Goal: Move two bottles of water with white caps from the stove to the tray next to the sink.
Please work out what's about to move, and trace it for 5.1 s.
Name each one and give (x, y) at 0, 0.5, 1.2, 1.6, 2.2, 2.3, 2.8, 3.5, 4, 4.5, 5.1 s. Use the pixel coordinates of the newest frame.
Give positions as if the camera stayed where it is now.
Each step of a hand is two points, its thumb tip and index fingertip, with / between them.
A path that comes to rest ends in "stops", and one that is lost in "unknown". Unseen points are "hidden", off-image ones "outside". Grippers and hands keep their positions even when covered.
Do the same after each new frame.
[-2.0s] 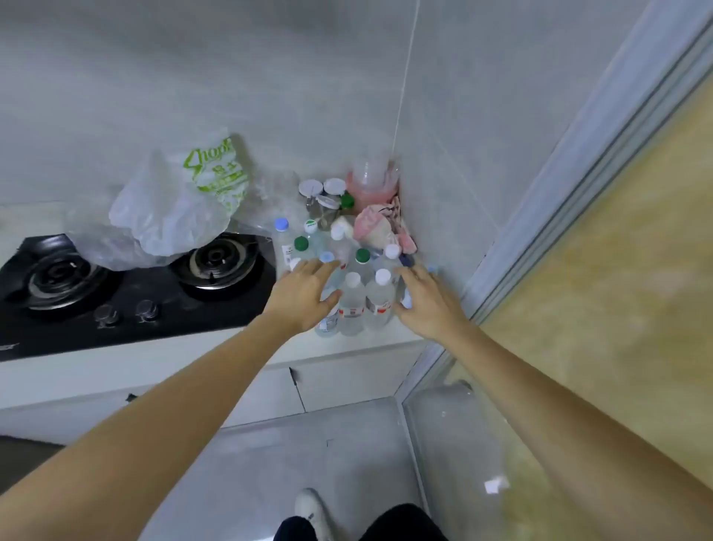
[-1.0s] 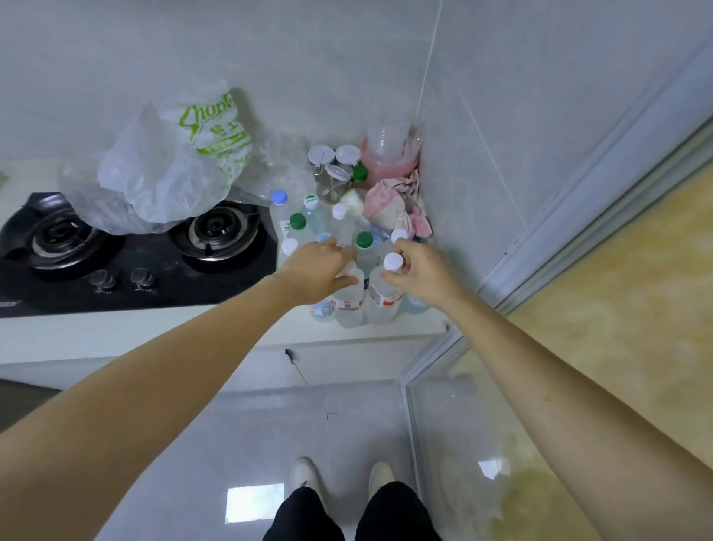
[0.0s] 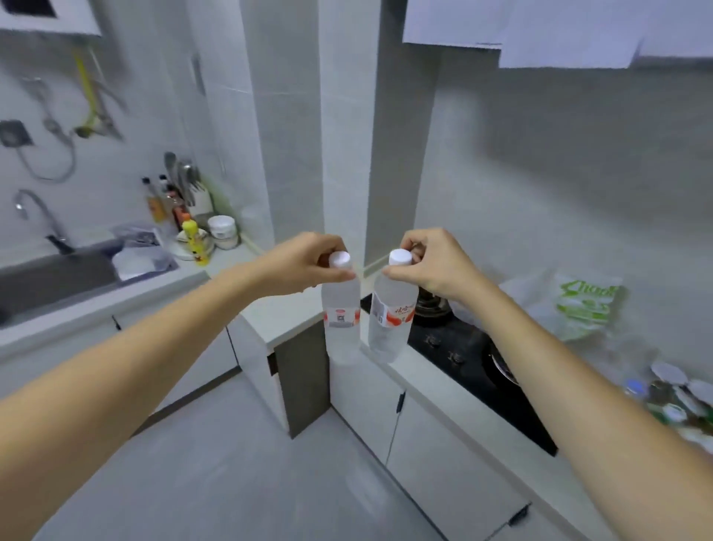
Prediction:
white-capped water bottle with red label: (342, 311) (89, 262) outside outside outside outside outside outside outside outside outside
white-capped water bottle with red label: (392, 309) (139, 255) outside outside outside outside outside outside outside outside outside
left hand: (356, 273)/(337, 271) (90, 219)/(70, 228) outside outside outside outside outside outside outside outside outside
right hand: (385, 272)/(405, 268) (119, 228)/(139, 219) outside outside outside outside outside outside outside outside outside

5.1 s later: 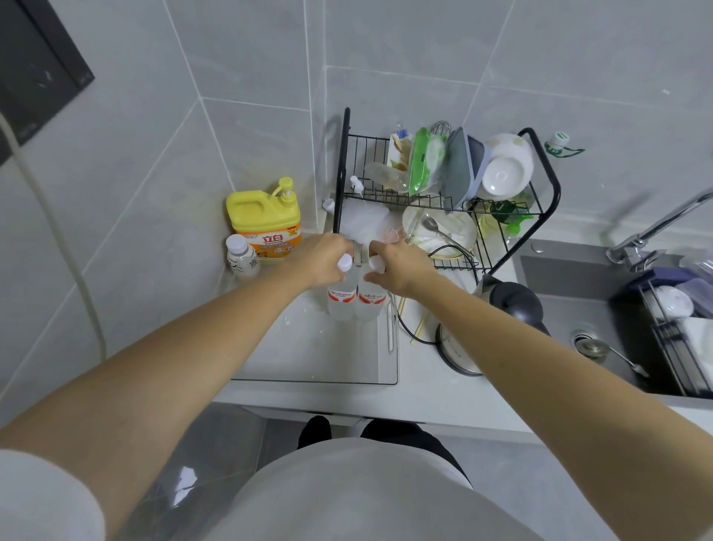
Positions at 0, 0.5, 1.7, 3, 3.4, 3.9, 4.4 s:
left hand: (342, 279)/(346, 263) (362, 251)/(356, 215) unknown
right hand: (366, 276)/(376, 257) (376, 262)/(396, 237) unknown

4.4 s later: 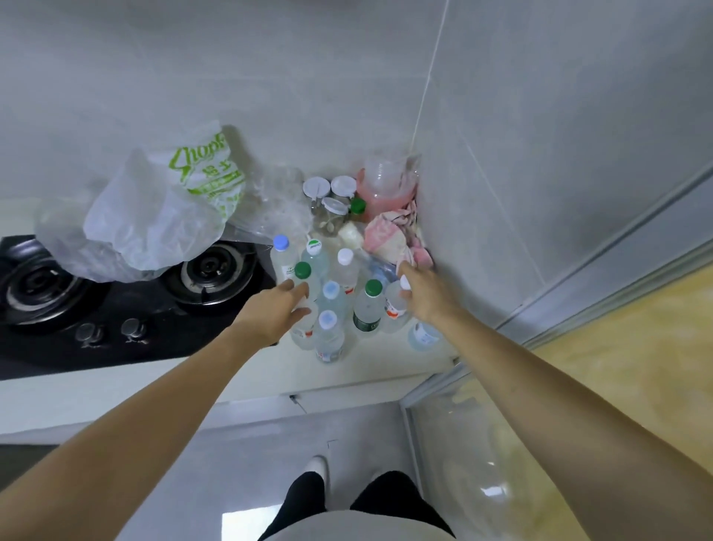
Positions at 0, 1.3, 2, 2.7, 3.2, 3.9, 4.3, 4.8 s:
white-capped water bottle with red label: (397, 306) outside hidden hidden hidden hidden hidden hidden
right hand: (405, 292)/(406, 279) outside unknown

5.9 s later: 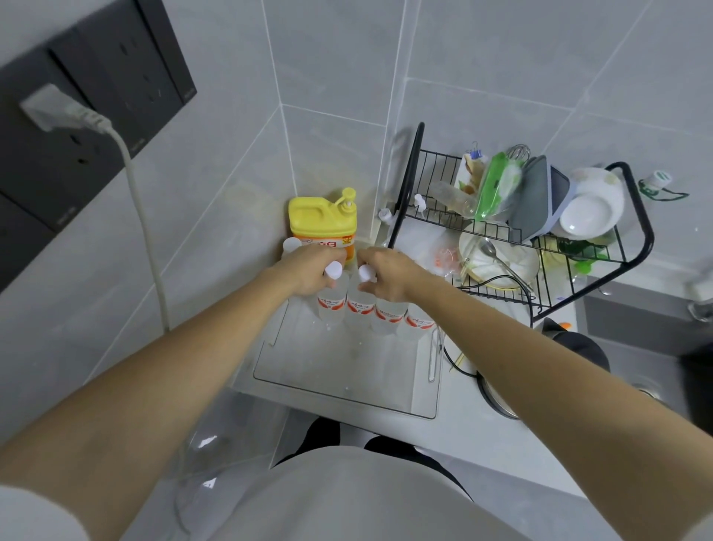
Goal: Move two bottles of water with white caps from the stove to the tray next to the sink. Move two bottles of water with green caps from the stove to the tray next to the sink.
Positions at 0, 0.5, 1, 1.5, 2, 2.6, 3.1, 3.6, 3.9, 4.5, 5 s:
left hand: (331, 285)/(330, 275) (334, 286)/(333, 267) (420, 230)/(409, 200) outside unknown
right hand: (362, 289)/(363, 271) (362, 288)/(364, 261) (424, 246)/(434, 227) outside unknown

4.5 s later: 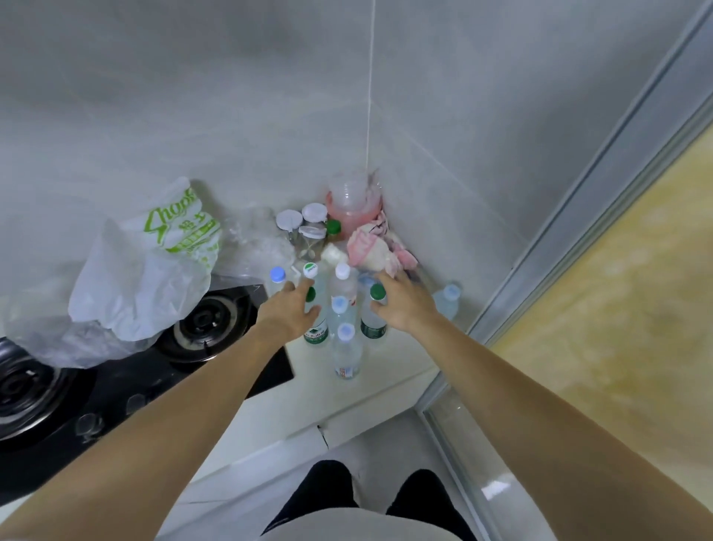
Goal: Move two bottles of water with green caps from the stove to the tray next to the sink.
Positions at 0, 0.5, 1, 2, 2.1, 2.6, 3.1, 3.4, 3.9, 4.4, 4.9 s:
green-capped water bottle with white and green label: (315, 319) (306, 320) (179, 344) hidden hidden hidden hidden hidden hidden hidden hidden
green-capped water bottle with dark green label: (374, 313) (384, 301) (324, 264) hidden hidden hidden hidden hidden hidden hidden hidden
left hand: (319, 306)/(311, 284) (310, 295)/(294, 300) (134, 298)/(106, 307) unknown
right hand: (373, 301)/(378, 281) (384, 289)/(390, 283) (291, 226)/(315, 216) unknown

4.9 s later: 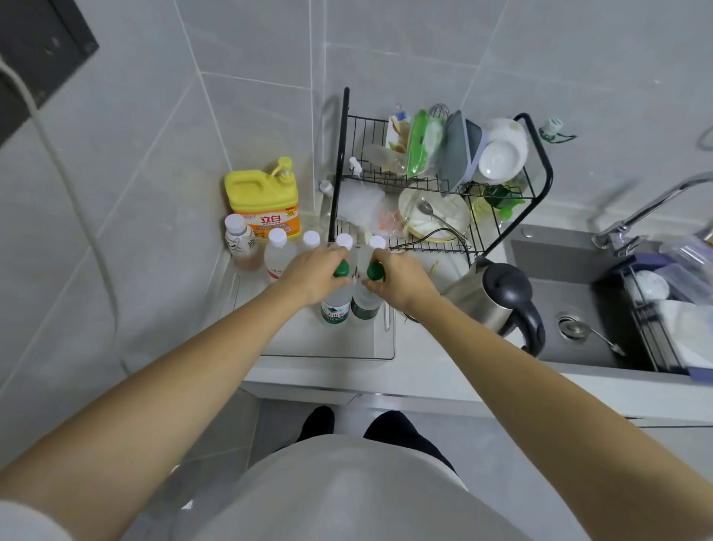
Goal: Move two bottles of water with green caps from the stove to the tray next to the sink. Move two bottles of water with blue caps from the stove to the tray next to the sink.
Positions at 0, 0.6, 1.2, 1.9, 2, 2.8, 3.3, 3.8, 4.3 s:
left hand: (349, 277)/(340, 265) (354, 280)/(346, 269) (344, 291)/(341, 269) (345, 293)/(342, 267) (349, 291)/(341, 260) outside outside unknown
right hand: (363, 278)/(378, 271) (362, 275)/(387, 269) (366, 282)/(381, 272) (364, 288)/(379, 272) (364, 287)/(379, 269) outside unknown

